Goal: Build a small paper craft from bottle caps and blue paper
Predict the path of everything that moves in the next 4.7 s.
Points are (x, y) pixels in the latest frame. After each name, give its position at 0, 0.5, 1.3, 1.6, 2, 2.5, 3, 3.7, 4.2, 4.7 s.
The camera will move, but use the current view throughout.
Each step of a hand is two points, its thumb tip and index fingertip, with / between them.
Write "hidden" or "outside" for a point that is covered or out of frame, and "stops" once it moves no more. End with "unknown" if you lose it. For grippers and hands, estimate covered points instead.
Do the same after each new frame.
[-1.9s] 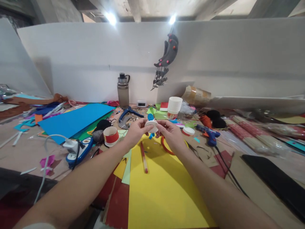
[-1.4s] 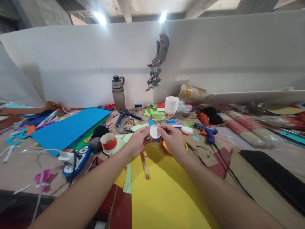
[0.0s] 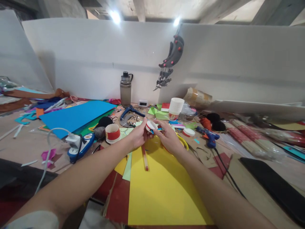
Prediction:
left hand: (148, 116)/(152, 124) (148, 117)/(154, 122) (151, 118)/(153, 121) (156, 129)/(154, 120) (158, 134)/(160, 120) (158, 130)/(160, 122) (159, 132)/(161, 122) (153, 125)/(155, 119) (155, 127)/(156, 121) (155, 129)/(154, 124)
right hand: (154, 128)/(152, 120) (157, 126)/(154, 124) (157, 127)/(155, 128) (158, 125)/(157, 118) (160, 123)/(159, 123) (161, 124)/(161, 125) (161, 125)/(160, 124) stops

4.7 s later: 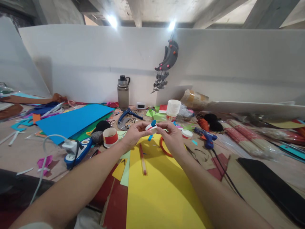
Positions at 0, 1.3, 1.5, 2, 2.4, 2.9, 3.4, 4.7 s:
white round cap craft with blue paper strips: (152, 128) (152, 129) (152, 127) (149, 127) (150, 128) (153, 126) (146, 123) (145, 122)
left hand: (153, 133)/(152, 127) (152, 129)/(155, 125) (152, 129)/(155, 125) (147, 122)/(149, 123) (151, 125)/(150, 122) (152, 127)/(154, 120) (142, 120)/(145, 121) (142, 121)/(143, 119)
right hand: (157, 127)/(156, 126) (156, 127)/(155, 125) (155, 127)/(155, 124) (173, 118)/(176, 115) (150, 133)/(152, 123) (152, 131)/(154, 120) (170, 120)/(169, 118) (154, 129)/(152, 133)

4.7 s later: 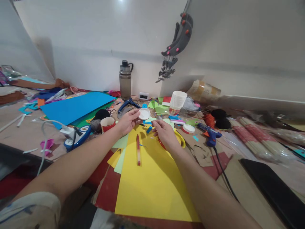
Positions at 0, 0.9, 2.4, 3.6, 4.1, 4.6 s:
white round cap craft with blue paper strips: (144, 114) (144, 114) (146, 117) (134, 110) (143, 125) (141, 131)
left hand: (141, 112)/(143, 110) (141, 113)/(142, 109) (144, 114)/(144, 114) (136, 111)/(137, 106) (144, 125)/(145, 120) (143, 129)/(141, 126)
right hand: (152, 121)/(151, 125) (167, 120)/(166, 116) (154, 122)/(153, 123) (150, 127)/(148, 130) (180, 114)/(176, 116) (179, 118)/(174, 116)

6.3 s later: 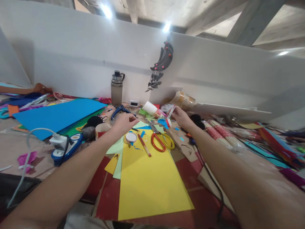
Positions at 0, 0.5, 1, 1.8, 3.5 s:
stack of white and red paper cups: (152, 109) (152, 111) (152, 106) (152, 101) hidden
left hand: (139, 120)/(136, 123) (147, 113)/(142, 114) unknown
right hand: (171, 113)/(169, 113) (170, 116)/(168, 114) (167, 117)/(165, 116) (172, 113)/(170, 111) (168, 107)/(163, 105)

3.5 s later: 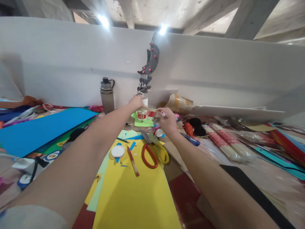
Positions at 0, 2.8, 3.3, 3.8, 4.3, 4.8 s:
white marker with red end: (163, 114) (193, 114) (195, 149) outside (140, 135) (137, 135)
green paper scraps: hidden (183, 115) (181, 165) outside hidden hidden
right hand: (160, 114)/(155, 112) (177, 114)/(185, 116) unknown

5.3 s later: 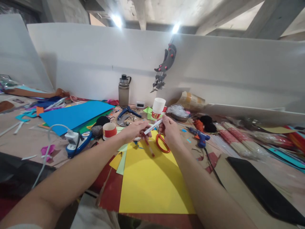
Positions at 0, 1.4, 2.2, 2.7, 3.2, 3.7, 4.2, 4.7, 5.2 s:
white round cap craft with blue paper strips: (137, 139) (137, 139) (137, 139) (137, 139) (137, 139) (138, 137) (143, 128) stops
white marker with red end: (154, 126) (157, 126) (167, 120) (165, 118) (161, 122) (155, 126) (159, 123) (155, 126) (156, 126)
translucent marker cap: (146, 132) (148, 134) (156, 137) (155, 148) (155, 160) stops
left hand: (150, 120)/(153, 129) (151, 123)/(157, 134) (160, 135)/(160, 139) (160, 155)/(161, 156) (149, 132)/(142, 130) (137, 135)/(134, 138) (143, 119)/(141, 123) (140, 118)/(145, 124) (140, 119)/(145, 123)
right hand: (163, 114)/(160, 121) (164, 115)/(162, 118) (172, 110)/(168, 119) (161, 115)/(161, 120) (156, 120)/(156, 123) (145, 127)/(148, 129) (152, 122)/(152, 124) (147, 126)/(146, 127) (148, 126)/(147, 126)

